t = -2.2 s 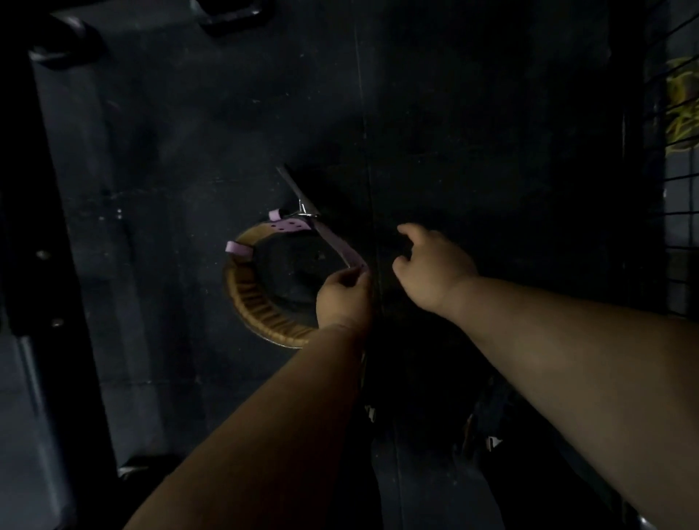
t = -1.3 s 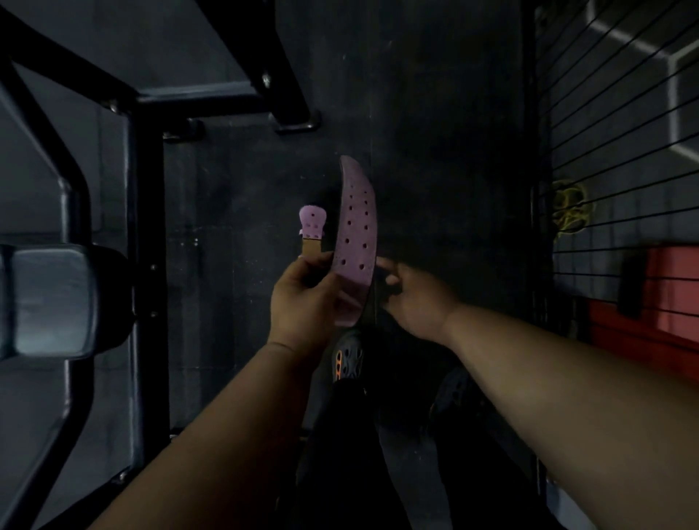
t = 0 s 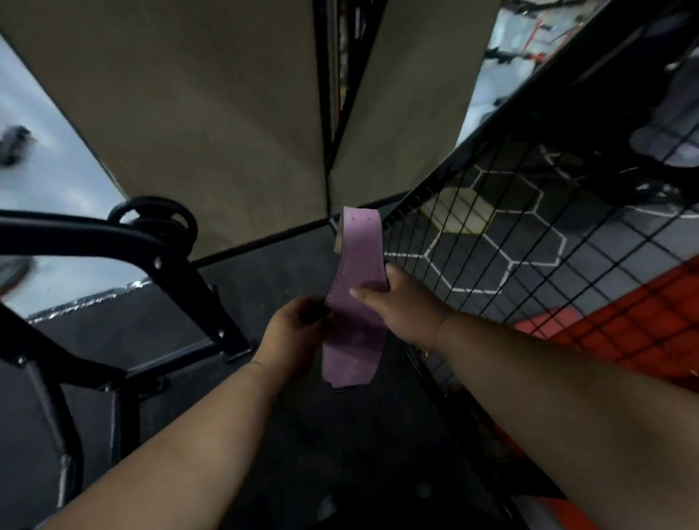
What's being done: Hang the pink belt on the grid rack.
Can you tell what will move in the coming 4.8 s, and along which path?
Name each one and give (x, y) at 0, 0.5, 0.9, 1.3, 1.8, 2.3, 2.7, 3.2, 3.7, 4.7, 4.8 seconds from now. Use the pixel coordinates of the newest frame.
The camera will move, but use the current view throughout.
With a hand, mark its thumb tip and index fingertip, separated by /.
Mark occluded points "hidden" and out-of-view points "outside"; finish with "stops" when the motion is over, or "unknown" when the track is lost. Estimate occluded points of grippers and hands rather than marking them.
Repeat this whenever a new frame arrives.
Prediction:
pink weightlifting belt: (356, 311) (418, 275) (492, 312) (541, 383) (541, 405) (590, 352) outside outside outside outside outside
left hand: (330, 322)/(333, 306) (386, 315)/(397, 298) (447, 334)/(457, 318) (529, 369)/(528, 348) (535, 364)/(567, 350) (478, 304)/(479, 318) (636, 346)/(640, 381) outside outside outside outside
right hand: (350, 285)/(356, 276) (431, 270)/(433, 254) (516, 299)/(520, 283) (582, 360)/(619, 326) (552, 410)/(608, 356) (625, 356)/outside outside outside outside outside outside

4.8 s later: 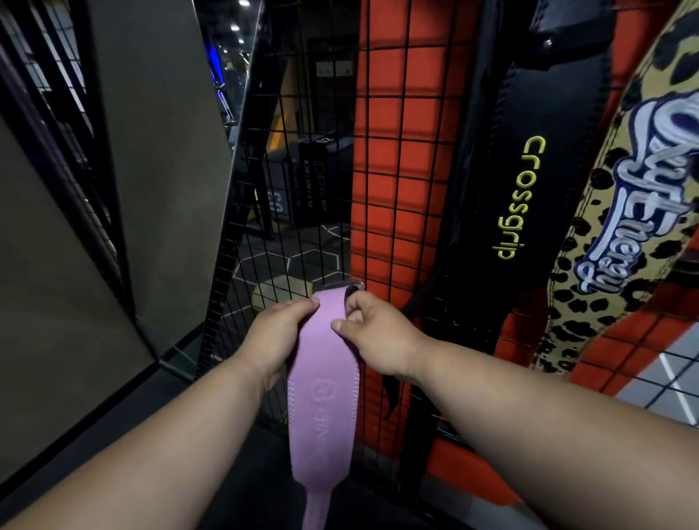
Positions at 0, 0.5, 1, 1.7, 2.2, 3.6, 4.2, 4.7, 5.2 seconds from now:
pink weightlifting belt: (324, 407) (330, 399) (329, 384) (324, 336) (348, 264) (382, 192) (381, 193) (377, 200) (368, 191)
left hand: (316, 301)/(324, 308) (333, 308)/(332, 299) (324, 286)/(324, 282) (333, 227)/(333, 215) (360, 146)/(358, 122) (387, 31)/(383, 1) (387, 47)/(384, 17) (384, 50)/(379, 22) (380, 29)/(375, 6)
right hand: (332, 319)/(341, 318) (333, 288)/(335, 302) (339, 275)/(341, 292) (346, 218)/(342, 204) (368, 264)/(373, 243) (387, 229)/(399, 229) (388, 230)/(400, 230) (387, 223)/(397, 229) (378, 175)/(397, 177)

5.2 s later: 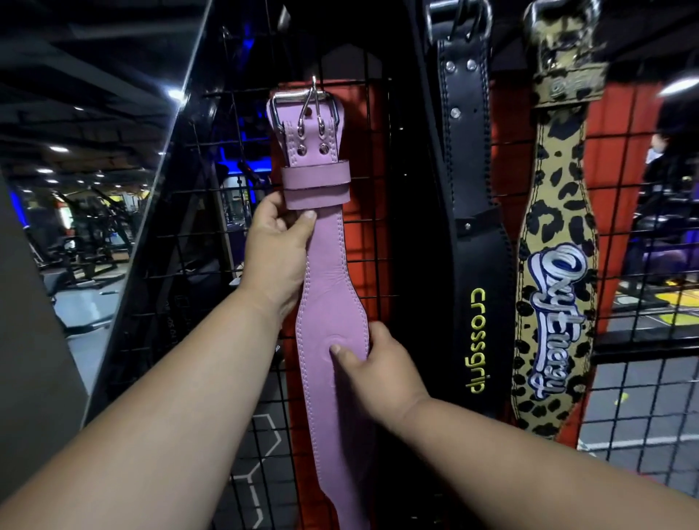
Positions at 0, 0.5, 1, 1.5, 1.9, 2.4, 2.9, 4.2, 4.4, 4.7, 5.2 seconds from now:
pink weightlifting belt: (334, 366) (337, 368) (328, 367) (320, 360) (315, 355) (300, 330) (287, 318) (334, 308) (338, 302) (341, 295) (334, 288)
silver metal carabiner: (284, 19) (284, 19) (284, 19) (284, 19) (284, 19) (284, 19) (284, 19) outside outside outside outside
left hand: (313, 214)/(307, 197) (318, 215)/(314, 198) (309, 216)/(309, 199) (295, 161)/(283, 151) (299, 148)/(286, 135) (288, 131)/(275, 118) (283, 137)/(275, 125) (281, 36)/(280, 23) (289, 31)/(287, 9) (288, 26)/(288, 14) (262, 4)/(264, 9)
right hand: (336, 344)/(352, 338) (326, 227)/(336, 228) (319, 187)/(324, 183) (310, 172)/(315, 151) (303, 78)/(325, 74) (308, 72)/(311, 62) (303, 77)/(302, 60) (353, 8)/(354, 2) (356, 6)/(357, 3) (357, 4)/(357, 0) outside

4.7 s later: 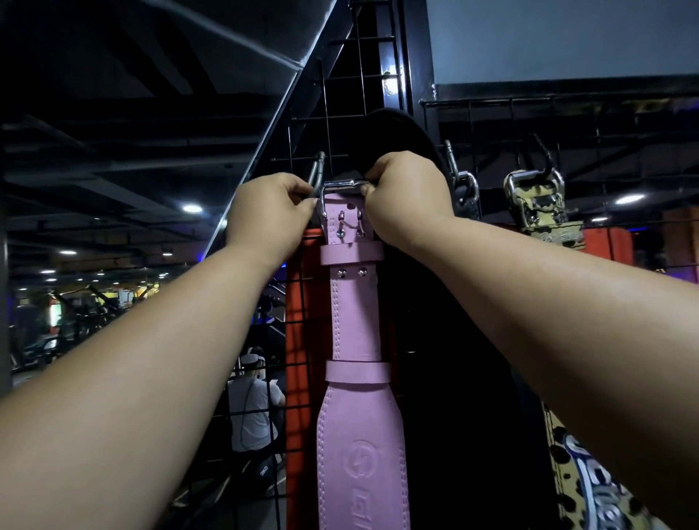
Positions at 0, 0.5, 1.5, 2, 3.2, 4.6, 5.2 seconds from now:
pink weightlifting belt: (360, 448) (353, 442) (369, 449) (378, 448) (388, 441) (375, 435) (375, 435)
silver metal carabiner: (317, 174) (294, 169) (307, 178) (317, 174) (325, 172) stops
left hand: (311, 195)/(310, 186) (291, 181)/(292, 184) (306, 156)/(315, 184) (318, 153)/(324, 178) (328, 153)/(325, 174) (328, 158)/(334, 167) (330, 163)/(334, 172)
right hand: (370, 182)/(369, 178) (361, 163)/(363, 159) (361, 164)/(363, 162) (365, 154)/(366, 154) (371, 162)/(370, 157) (380, 160)/(370, 158) (380, 154)/(372, 154)

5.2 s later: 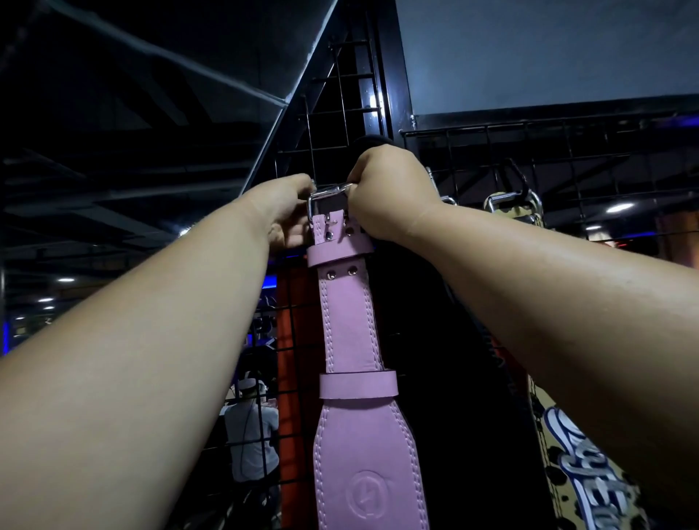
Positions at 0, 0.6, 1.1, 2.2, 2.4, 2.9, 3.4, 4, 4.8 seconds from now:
pink weightlifting belt: (367, 464) (360, 458) (364, 458) (355, 422) (360, 419) (359, 424) (356, 403) (361, 390) (344, 367)
silver metal carabiner: (311, 200) (313, 195) (316, 207) (320, 202) (322, 199) (323, 200) (322, 198) (319, 189) (321, 188)
left hand: (315, 195)/(319, 203) (291, 198)/(295, 189) (311, 202)/(315, 184) (309, 207)/(320, 190) (302, 205)/(315, 190) (309, 207)/(315, 191) (306, 206)/(314, 189) (308, 198)/(313, 185) (305, 199)/(311, 190)
right hand: (361, 185)/(354, 185) (369, 191)/(362, 192) (363, 187)/(359, 188) (356, 182)/(357, 178) (359, 178)/(358, 173) (350, 180)/(355, 178) (346, 178)/(362, 185) (342, 175)/(359, 179) (350, 174)/(360, 180)

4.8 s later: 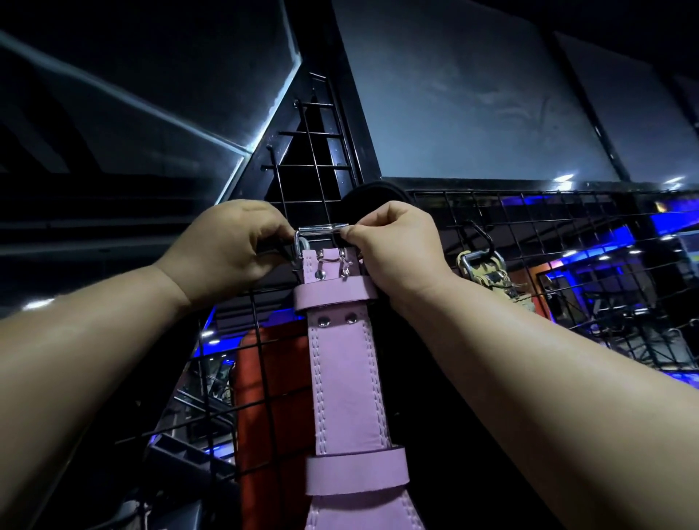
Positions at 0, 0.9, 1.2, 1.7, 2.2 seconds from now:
pink weightlifting belt: (357, 475) (392, 449) (389, 444) (353, 441) (380, 453)
right hand: (340, 228)/(355, 234) (329, 230)/(349, 222) (327, 228)/(346, 220) (345, 224)/(353, 222) (329, 223)/(344, 221)

